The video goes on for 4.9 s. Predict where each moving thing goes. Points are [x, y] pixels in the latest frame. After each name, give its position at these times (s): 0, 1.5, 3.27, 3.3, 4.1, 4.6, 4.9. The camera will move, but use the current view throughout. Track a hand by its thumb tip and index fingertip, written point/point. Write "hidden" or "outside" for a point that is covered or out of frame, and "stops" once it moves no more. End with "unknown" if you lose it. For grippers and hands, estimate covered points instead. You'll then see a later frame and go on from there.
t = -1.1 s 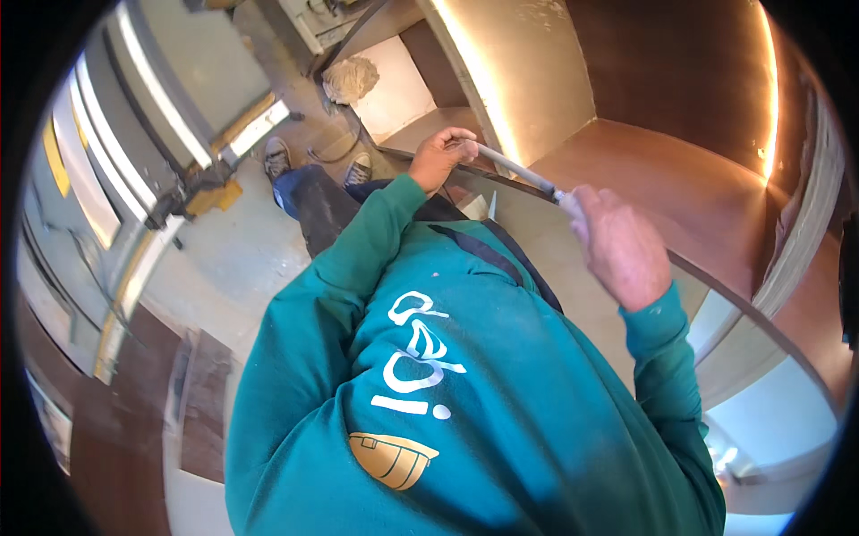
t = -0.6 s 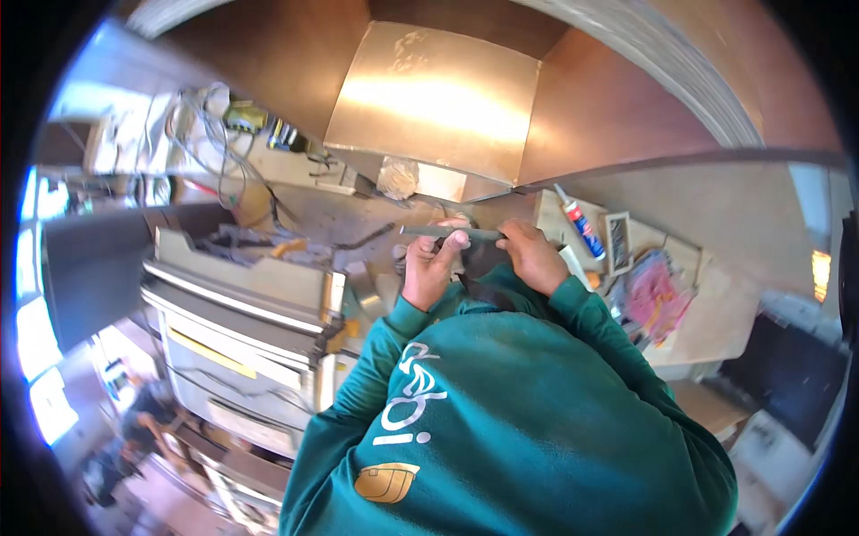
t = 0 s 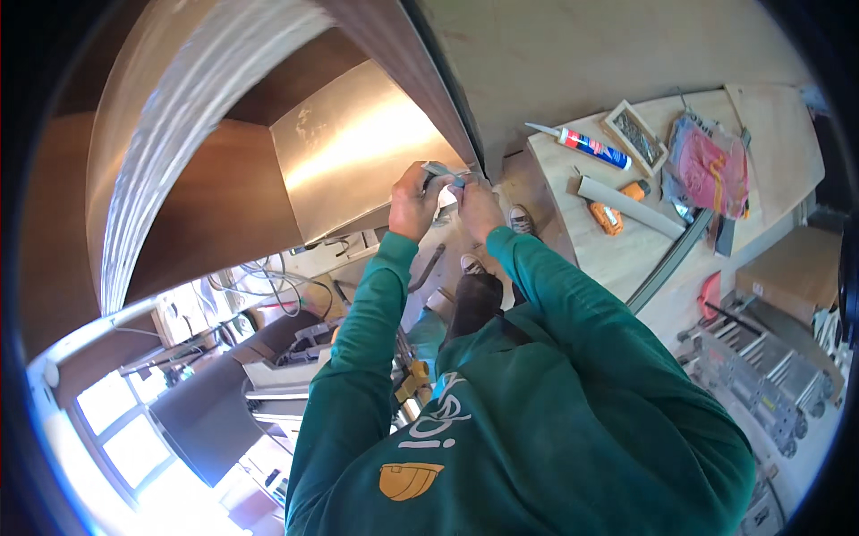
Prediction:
left hand: [449, 178]/[444, 171] [460, 176]/[461, 162] [462, 184]/[448, 167] [462, 183]/[449, 166] stops
right hand: [459, 188]/[469, 182] [460, 173]/[459, 165] stops

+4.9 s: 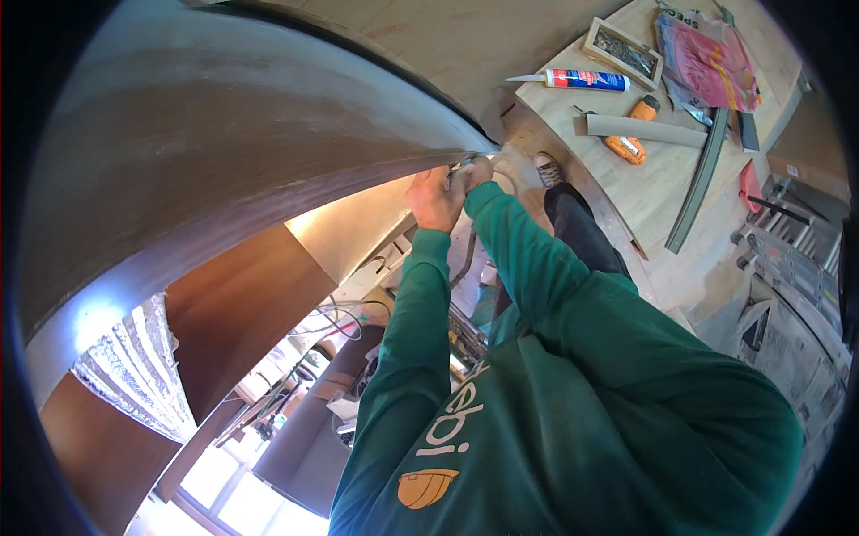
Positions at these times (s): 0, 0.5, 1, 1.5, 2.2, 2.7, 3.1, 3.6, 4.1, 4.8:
flat metal hand file: [462, 163] [460, 161] [456, 168] [462, 163] [450, 164] [463, 155] [473, 145] [581, 157] [660, 168] [627, 161]
left hand: [466, 171]/[451, 160] [464, 174]/[451, 162] [464, 173]/[451, 161] [466, 171]/[453, 158] [458, 173]/[439, 176] [468, 166]/[453, 157] [487, 157]/[472, 142] [475, 167]/[482, 166] [497, 145]/[479, 153] [522, 145]/[469, 154]
right hand: [470, 154]/[460, 151] [466, 158]/[456, 158] [465, 156]/[455, 154] [468, 152]/[455, 151] [461, 153]/[454, 156] [465, 150]/[462, 151] [485, 132]/[477, 133] [586, 150]/[582, 153] [656, 160]/[647, 157] [643, 180]/[642, 173]

